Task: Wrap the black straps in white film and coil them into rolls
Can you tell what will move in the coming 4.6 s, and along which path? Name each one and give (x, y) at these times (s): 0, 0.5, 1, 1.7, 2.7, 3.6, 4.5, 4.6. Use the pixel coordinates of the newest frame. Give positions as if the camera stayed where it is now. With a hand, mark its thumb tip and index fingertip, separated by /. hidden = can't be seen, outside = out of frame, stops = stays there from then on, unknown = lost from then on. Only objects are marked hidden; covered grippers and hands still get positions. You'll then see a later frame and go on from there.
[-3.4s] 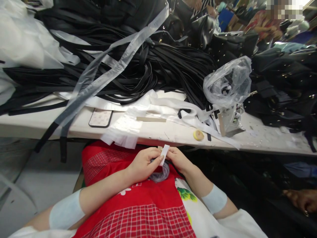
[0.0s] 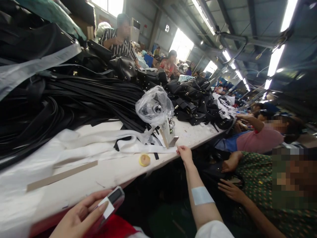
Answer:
black strap in film sleeve: (25, 71) (25, 71) (25, 71) (25, 71) outside (128, 141) outside outside
white-faced cardboard strip: hidden (93, 207) (88, 206) (87, 216) hidden hidden hidden hidden
right hand: (175, 145)/(178, 148) (96, 209)/(101, 209) (91, 209)/(103, 210) (73, 215)/(82, 217) (107, 175)/(106, 171) (81, 122)/(73, 127) (149, 172)/(146, 175) (141, 178)/(141, 186)

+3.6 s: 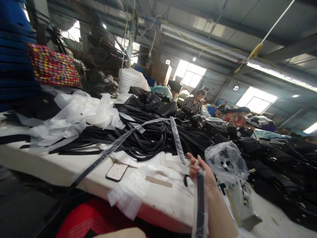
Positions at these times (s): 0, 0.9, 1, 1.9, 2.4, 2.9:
black strap in film sleeve: (201, 182) outside outside (177, 231) outside (174, 237)
right hand: (200, 158)/(192, 158) (225, 233)/(218, 235) (209, 236)/outside (188, 233)/(180, 215) outside/(183, 218) outside/(181, 217)

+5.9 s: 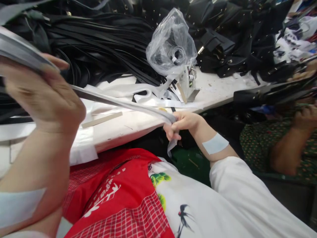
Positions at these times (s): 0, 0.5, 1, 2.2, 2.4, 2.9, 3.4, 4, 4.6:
black strap in film sleeve: (102, 98) (112, 113) (80, 89) (59, 105) (38, 96) (91, 110) (105, 139) (116, 148) (115, 169)
right hand: (173, 128)/(170, 135) (167, 122)/(161, 123) (152, 118)/(153, 132) (134, 124)/(132, 127) (130, 125)/(135, 129) (109, 117)/(106, 134) (120, 122)/(118, 110) (114, 146)/(122, 148) (117, 171)/(119, 166)

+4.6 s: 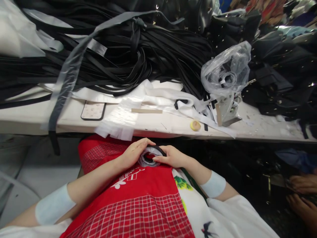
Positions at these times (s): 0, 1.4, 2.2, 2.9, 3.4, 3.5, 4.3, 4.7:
black strap in film sleeve: (151, 157) (145, 153) (148, 156) (155, 159) (154, 160) (155, 159) (152, 159) (155, 161)
white-faced cardboard strip: (147, 111) hidden hidden (161, 141) (159, 144) (162, 144) (161, 153) (164, 156)
left hand: (150, 140)/(155, 145) (152, 142)/(155, 145) (154, 144)/(157, 147) (160, 153)/(158, 156) (159, 150)/(155, 153) (160, 151)/(156, 152) (163, 150)/(160, 155) (165, 160)/(164, 161)
right hand: (154, 159)/(152, 155) (156, 142)/(162, 144) (155, 154)/(160, 153) (155, 144)/(156, 149) (159, 145)/(158, 152) (157, 148)/(158, 152) (158, 146)/(158, 148) (162, 152)/(162, 152)

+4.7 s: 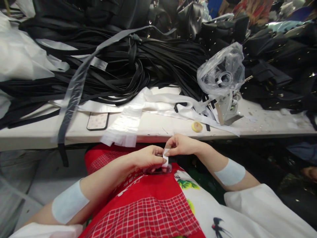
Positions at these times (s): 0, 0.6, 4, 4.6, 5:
black strap in film sleeve: (159, 165) (157, 148) hidden (160, 129) (158, 130)
white-faced cardboard strip: (165, 158) (162, 140) hidden (162, 131) (158, 129)
left hand: (169, 163)/(168, 164) (161, 135)/(164, 137) unknown
right hand: (166, 156)/(166, 156) (162, 156)/(158, 135) (258, 98)/(255, 100) (180, 132)/(179, 132) (171, 136)/(170, 137)

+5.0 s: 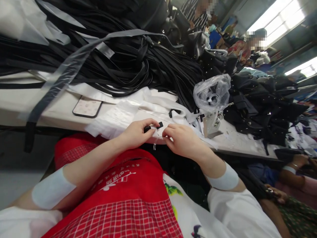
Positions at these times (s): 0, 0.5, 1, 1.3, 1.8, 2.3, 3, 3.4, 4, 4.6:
black strap in film sleeve: (154, 130) (153, 130) (155, 137) (155, 137) (155, 137) (156, 145) (156, 143) (148, 127) (146, 127) (146, 130)
white-faced cardboard strip: (155, 129) (152, 127) (157, 134) (158, 136) (158, 136) (158, 145) (156, 142) (146, 121) (145, 118) (150, 125)
left hand: (155, 130)/(158, 127) (153, 129)/(154, 124) (158, 137)/(159, 133) (161, 144)/(159, 135) (159, 141)/(158, 136) (159, 150)/(160, 145) (157, 150)/(162, 144) (152, 128)/(156, 118) (144, 125)/(148, 123) (146, 133)/(152, 129)
right hand: (166, 138)/(164, 139) (163, 141)/(163, 142) (162, 141)/(162, 141) (162, 142)/(162, 141) (161, 141)/(165, 142) (161, 143)/(163, 143) (155, 144)/(164, 135) (164, 116)/(166, 119) (158, 124)/(159, 117) (157, 119)/(153, 119)

